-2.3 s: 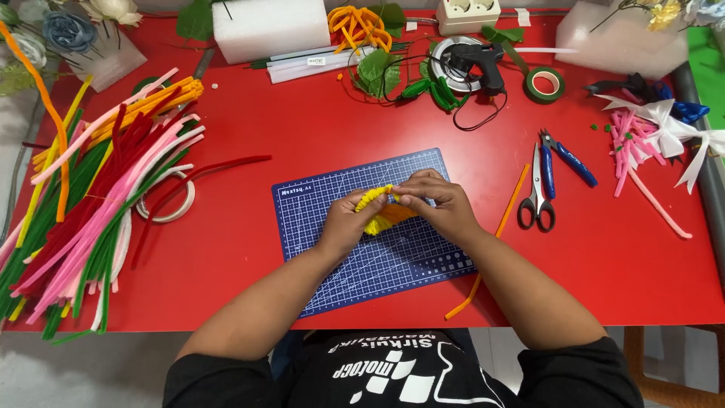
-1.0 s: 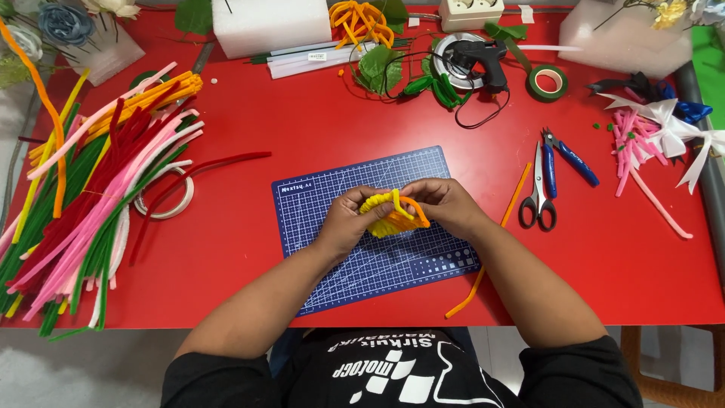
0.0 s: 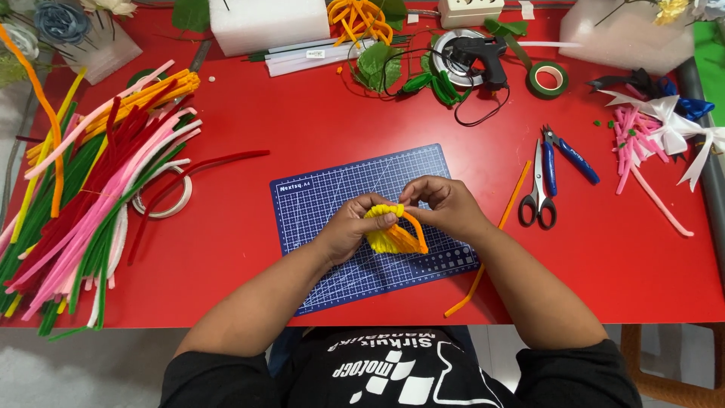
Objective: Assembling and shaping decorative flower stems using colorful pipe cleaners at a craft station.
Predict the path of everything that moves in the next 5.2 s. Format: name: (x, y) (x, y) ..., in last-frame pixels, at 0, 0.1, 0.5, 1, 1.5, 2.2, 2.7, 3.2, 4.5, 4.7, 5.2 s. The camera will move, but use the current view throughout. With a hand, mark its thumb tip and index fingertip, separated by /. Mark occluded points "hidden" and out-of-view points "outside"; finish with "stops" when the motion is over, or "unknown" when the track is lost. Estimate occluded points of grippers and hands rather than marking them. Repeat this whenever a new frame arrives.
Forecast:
yellow and orange pipe cleaner petal: (395, 230) (397, 230) (395, 228) (396, 227) (390, 224) (389, 224) (387, 228) (366, 187) (373, 202) (370, 204) (384, 198)
long orange pipe cleaner: (497, 235) (497, 235) (497, 235) (497, 235) (497, 235) (497, 235) (497, 235) (497, 235) (497, 235) (497, 235) (526, 249)
left hand: (393, 218)/(395, 209) (394, 218)/(397, 209) (392, 214)/(396, 206) (401, 219)/(405, 212) (392, 212)/(395, 207) (393, 209)/(397, 205) (393, 212)/(396, 207) (359, 173)/(358, 166) (369, 188)/(375, 173) (367, 191)/(370, 175) (379, 201)/(380, 185)
right hand: (403, 214)/(403, 199) (402, 209)/(404, 197) (406, 194)/(408, 192) (407, 193)/(408, 193) (398, 200)/(390, 196) (397, 197)/(400, 191) (397, 196)/(395, 187) (419, 176)/(420, 168) (551, 165)/(541, 160) (503, 212)/(515, 206) (510, 193)/(521, 180)

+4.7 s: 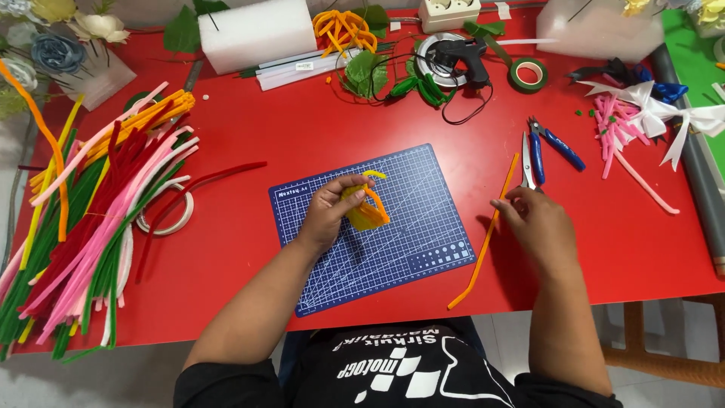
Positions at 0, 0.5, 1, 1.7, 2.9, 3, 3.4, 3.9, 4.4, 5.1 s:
yellow and orange pipe cleaner petal: (366, 206) (379, 200) (376, 204) (376, 208) (369, 215) (369, 215) (374, 217) (383, 207) (378, 195) (369, 186)
long orange pipe cleaner: (491, 231) (519, 238) (481, 188) (459, 230) (471, 227) (470, 225) (462, 208) (453, 179) (439, 173) (449, 192)
left hand: (362, 194)/(365, 179) (374, 202)/(374, 187) (368, 196)/(352, 173) (376, 196)/(370, 183) (373, 202)/(368, 183) (374, 204)/(363, 182) (374, 204)/(377, 192) (384, 211)/(383, 185) (377, 201)/(376, 183) (371, 207)/(350, 172)
right hand: (495, 204)/(506, 198) (501, 185)/(511, 172) (455, 153)/(450, 132) (383, 196)/(379, 187) (383, 197)/(374, 182) (381, 199)/(374, 188) (385, 194)/(379, 191) (384, 201)/(377, 201) (382, 204)/(376, 204) (387, 196)/(380, 201)

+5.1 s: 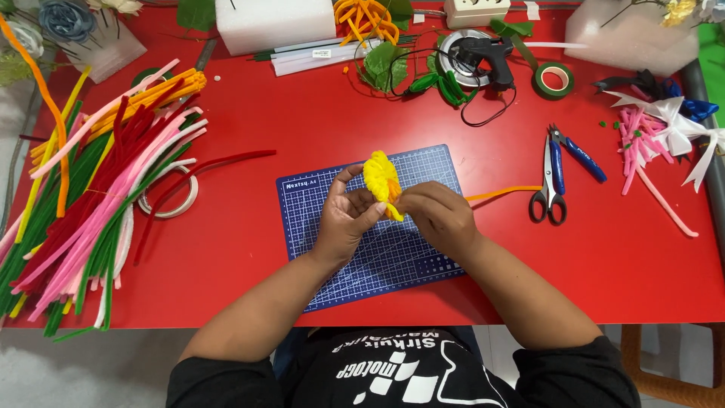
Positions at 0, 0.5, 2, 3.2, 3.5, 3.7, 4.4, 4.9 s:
yellow and orange pipe cleaner petal: (383, 184) (367, 178) (391, 214) (393, 210) (387, 205) (384, 203) (385, 204) (386, 210)
long orange pipe cleaner: (473, 198) (475, 221) (477, 209) (476, 203) (475, 206) (475, 205) (475, 213) (475, 211)
left hand: (383, 206)/(363, 168) (386, 202)/(347, 166) (386, 200)/(393, 194) (385, 208)/(389, 206) (386, 209)/(374, 184) (384, 206)/(365, 178) (386, 204)/(386, 200) (387, 217)/(385, 213)
right hand: (402, 196)/(394, 200) (399, 199)/(399, 187) (398, 199)/(418, 215) (398, 208)/(399, 213) (391, 211)/(395, 207) (391, 210)/(399, 198) (390, 213)/(389, 205) (391, 220)/(392, 197)

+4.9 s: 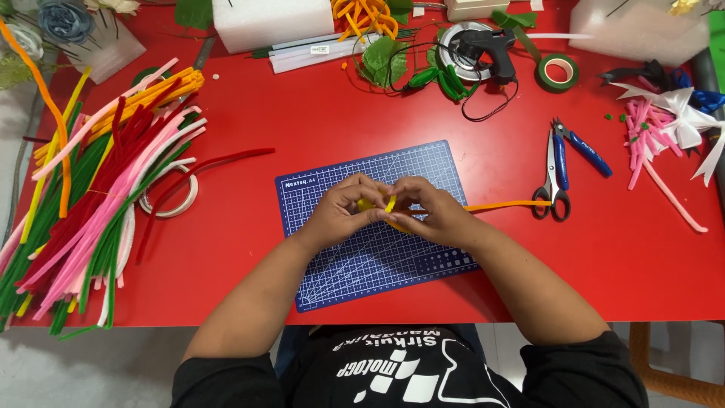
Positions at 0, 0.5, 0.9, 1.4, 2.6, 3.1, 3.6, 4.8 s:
yellow and orange pipe cleaner petal: (385, 207) (389, 204) (387, 204) (383, 193) (399, 223) (397, 224) (390, 213) (394, 206)
long orange pipe cleaner: (476, 207) (477, 209) (477, 213) (479, 216) (482, 174) (465, 178) (490, 171) (473, 185)
left hand: (386, 214)/(385, 210) (386, 212)/(385, 208) (392, 216)/(389, 210) (391, 211)/(390, 206) (385, 205)/(386, 201) (384, 205)/(386, 199) (389, 216)/(389, 201) (381, 200)/(377, 182)
right hand: (390, 218)/(391, 194) (390, 211)/(392, 188) (392, 217)/(393, 200) (394, 209)/(394, 193) (400, 203)/(391, 207) (390, 211)/(391, 209) (390, 204)/(394, 197) (398, 189)/(390, 189)

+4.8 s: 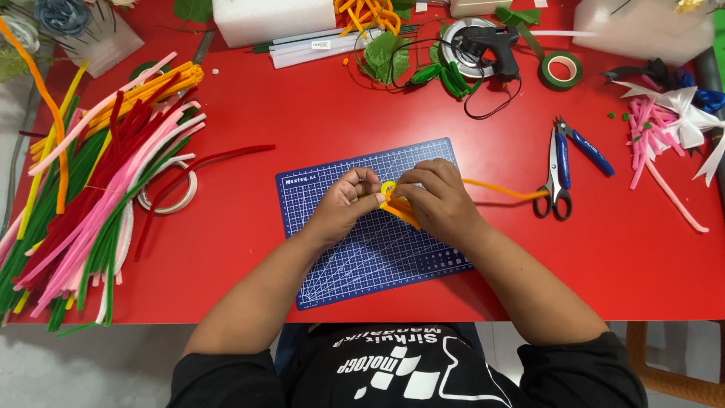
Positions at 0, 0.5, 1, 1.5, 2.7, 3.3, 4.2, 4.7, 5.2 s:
yellow and orange pipe cleaner petal: (394, 204) (394, 207) (392, 206) (388, 203) (383, 193) (381, 181) (397, 207) (391, 201) (384, 204)
long orange pipe cleaner: (475, 184) (463, 167) (478, 203) (477, 208) (480, 210) (536, 254) hidden hidden (426, 226)
left hand: (382, 199)/(377, 180) (384, 201)/(379, 182) (384, 201)/(379, 182) (383, 201)/(375, 183) (382, 203)/(372, 187) (387, 209)/(385, 205) (387, 199)/(387, 186) (382, 196)/(383, 184) (377, 188)/(382, 181)
right hand: (399, 187)/(390, 188) (390, 201)/(390, 201) (392, 196)/(392, 195) (389, 194)/(389, 190) (396, 196)/(393, 195) (402, 207)/(391, 212) (403, 197)/(396, 181) (401, 191)/(393, 181) (401, 191)/(389, 183)

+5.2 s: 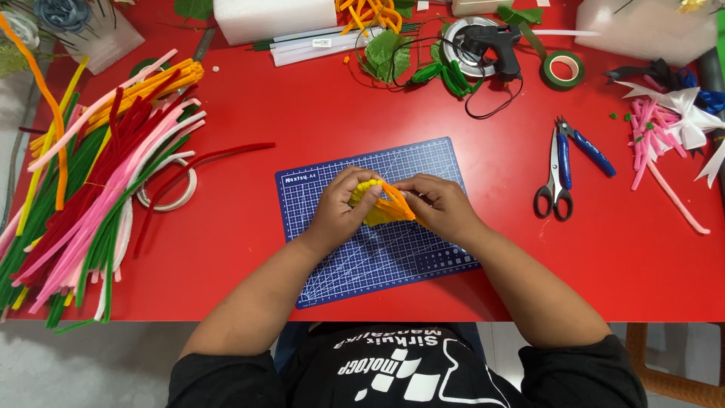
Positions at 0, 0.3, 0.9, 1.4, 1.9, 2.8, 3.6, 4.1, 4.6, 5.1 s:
yellow and orange pipe cleaner petal: (385, 203) (383, 204) (384, 205) (370, 192) (365, 190) (360, 186) (395, 204) (395, 213) (396, 214) (396, 191)
long orange pipe cleaner: (427, 226) (428, 227) (442, 239) (410, 188) (413, 168) (442, 166) (477, 158) (474, 158) (474, 155) (470, 153)
left hand: (379, 187)/(383, 180) (378, 186)/(383, 180) (375, 185)/(386, 181) (360, 170)/(363, 170) (354, 166)/(357, 168) (349, 171)/(354, 157) (390, 193)/(389, 180) (391, 199)/(393, 189) (395, 203)/(396, 191) (395, 195)/(387, 175)
right hand: (402, 190)/(391, 182) (403, 195)/(388, 187) (398, 203)/(386, 194) (411, 197)/(405, 183) (421, 170)/(418, 158) (564, 157)/(578, 158) (411, 187)/(407, 179) (402, 196)/(401, 189) (405, 196)/(407, 192) (410, 189)/(407, 190)

